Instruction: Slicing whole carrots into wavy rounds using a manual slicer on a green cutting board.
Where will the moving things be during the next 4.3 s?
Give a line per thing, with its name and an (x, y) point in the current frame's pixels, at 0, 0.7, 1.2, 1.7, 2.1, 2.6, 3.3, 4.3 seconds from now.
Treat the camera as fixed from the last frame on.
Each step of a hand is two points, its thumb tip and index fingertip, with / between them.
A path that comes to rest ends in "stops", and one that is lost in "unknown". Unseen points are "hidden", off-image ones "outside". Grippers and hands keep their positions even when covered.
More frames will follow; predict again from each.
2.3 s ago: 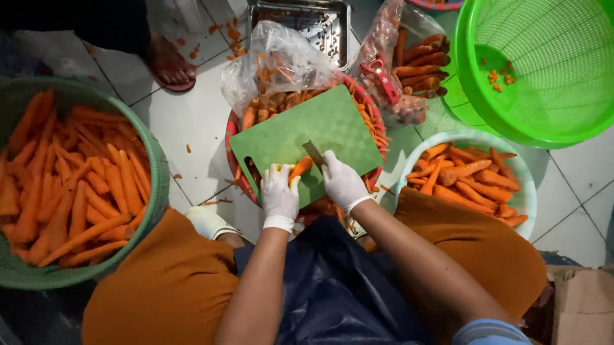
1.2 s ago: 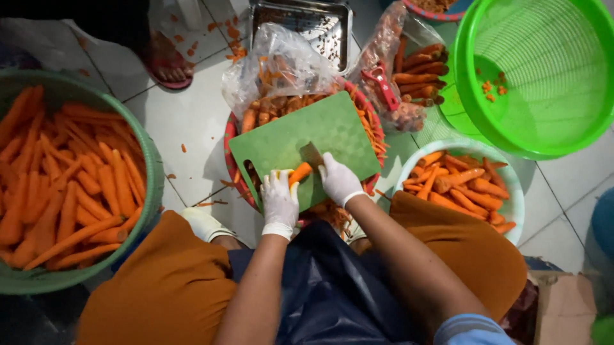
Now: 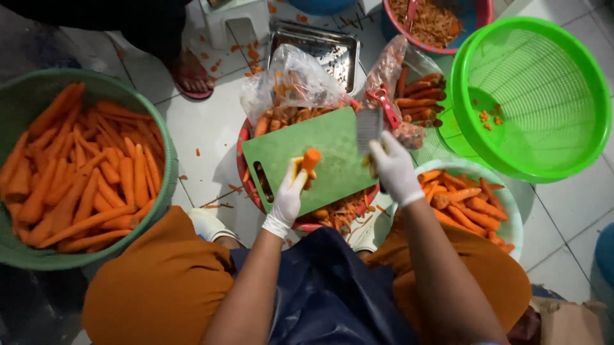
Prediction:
peeled carrot: (309, 163) (329, 194) (328, 194) (322, 198) (317, 204) (318, 198) (312, 203) (305, 166)
wavy-blade crinkle slicer: (370, 132) (355, 190) (355, 189) (347, 190) (334, 195) (345, 188) (335, 194) (373, 155)
left hand: (304, 171)/(309, 163) (341, 198)/(343, 192) (339, 199)/(334, 188) (327, 205)/(322, 191) (324, 211)/(314, 203) (309, 198)/(314, 196) (305, 204)/(311, 203) (298, 172)/(300, 178)
right hand: (374, 141)/(368, 143) (362, 205)/(357, 194) (358, 202)/(347, 199) (349, 204)/(341, 203) (339, 209)/(329, 194) (355, 201)/(341, 180) (336, 214)/(324, 189) (377, 170)/(374, 158)

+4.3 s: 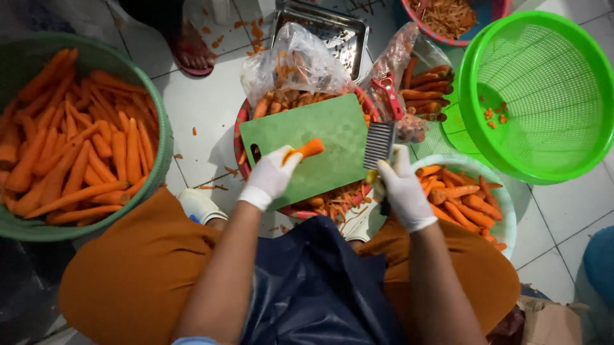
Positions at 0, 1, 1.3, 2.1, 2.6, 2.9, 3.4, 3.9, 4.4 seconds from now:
wavy-blade crinkle slicer: (379, 146) (314, 146) stops
left hand: (298, 156)/(298, 162) (311, 158)/(303, 154) stops
right hand: (382, 162)/(380, 148) (321, 160)/(319, 153) (320, 160)/(320, 152) (319, 164)/(324, 149) (319, 158)/(316, 149) (319, 160)/(317, 151) (318, 158)/(319, 136) (319, 161)/(315, 151) (316, 158)/(314, 136)

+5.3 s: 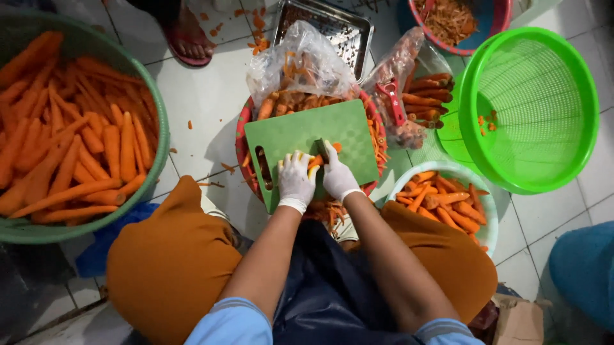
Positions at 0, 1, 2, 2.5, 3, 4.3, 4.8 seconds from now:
wavy-blade crinkle slicer: (322, 151) (322, 152) (325, 150) (323, 153) (322, 153) (319, 153) (341, 141)
right hand: (327, 166)/(327, 142) (327, 168)/(326, 142) (331, 165)/(329, 146) (329, 166)/(330, 162) (329, 167)/(331, 161) (324, 166)/(330, 162) (346, 154)/(351, 143)

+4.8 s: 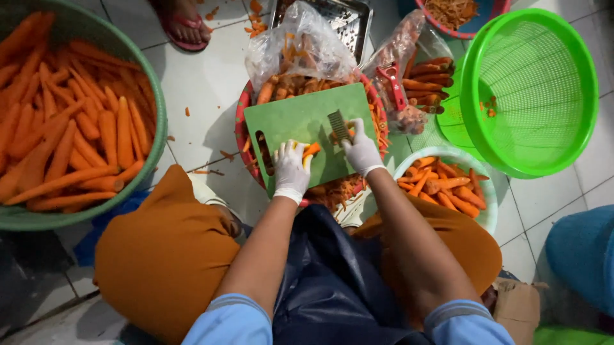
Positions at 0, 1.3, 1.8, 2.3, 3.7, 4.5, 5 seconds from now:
wavy-blade crinkle slicer: (339, 127) (317, 141) (318, 140) (315, 140) stops
right hand: (344, 141)/(349, 129) (325, 158)/(326, 146) (326, 155)/(328, 149) (325, 155)/(326, 147) (324, 158)/(324, 148) (325, 162)/(322, 150) (325, 156)/(323, 145)

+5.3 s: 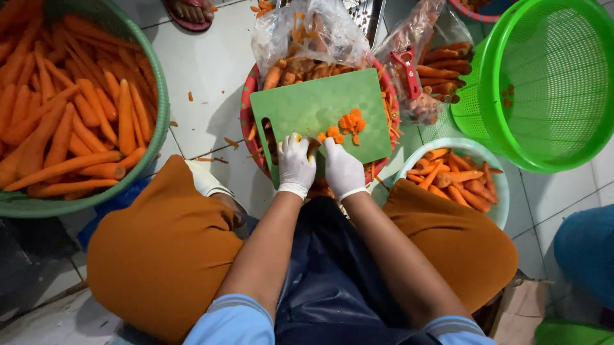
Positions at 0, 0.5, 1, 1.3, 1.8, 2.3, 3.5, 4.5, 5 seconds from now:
wavy-blade crinkle slicer: (319, 146) (323, 134) (316, 134) (326, 132) (318, 134) (312, 137) (311, 135) (315, 137) (319, 133)
right hand: (335, 157)/(329, 144) (334, 152)/(333, 140) (329, 150)/(327, 136) (332, 149)/(335, 140) (326, 149)/(327, 142) stops

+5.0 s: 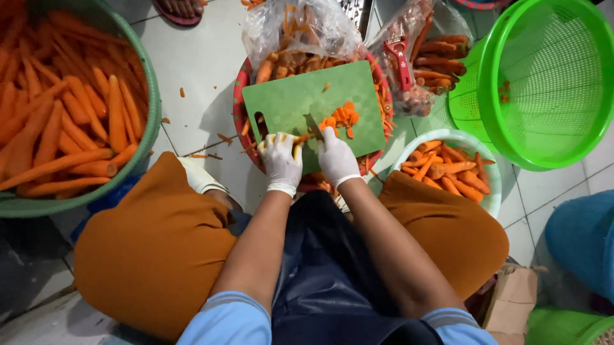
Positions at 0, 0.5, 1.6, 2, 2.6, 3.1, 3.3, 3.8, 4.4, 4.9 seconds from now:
peeled carrot: (300, 140) (299, 138) (296, 140) (296, 140) (234, 133) hidden hidden hidden hidden hidden
wavy-blade crinkle slicer: (314, 127) (305, 128) (300, 130) (300, 131) (343, 112) (415, 101) (432, 103) (453, 124) (528, 130) (572, 146)
green cutting board: (314, 117) (314, 117) (314, 117) (314, 117) (314, 117) (315, 110) (311, 114) (329, 115) (471, 61) outside
pile of wavy carrot slices: (342, 118) (342, 118) (342, 118) (342, 118) (335, 122) (353, 118) (355, 121) (414, 127) outside hidden
left hand: (305, 144)/(298, 142) (302, 144)/(298, 141) (299, 145)/(294, 142) (299, 147)/(294, 141) (248, 130)/(241, 132) (258, 129)/(250, 132) (262, 126)/(248, 127) (249, 117)/(256, 142) (361, 19)/(347, 58) outside
right hand: (321, 144)/(325, 138) (315, 144)/(318, 135) (310, 144)/(314, 137) (309, 146)/(311, 139) (347, 129)/(351, 126) (419, 121)/(420, 123) (435, 123)/(436, 126) (452, 140)/(451, 143) (520, 148)/(511, 152) (562, 163)/(553, 154)

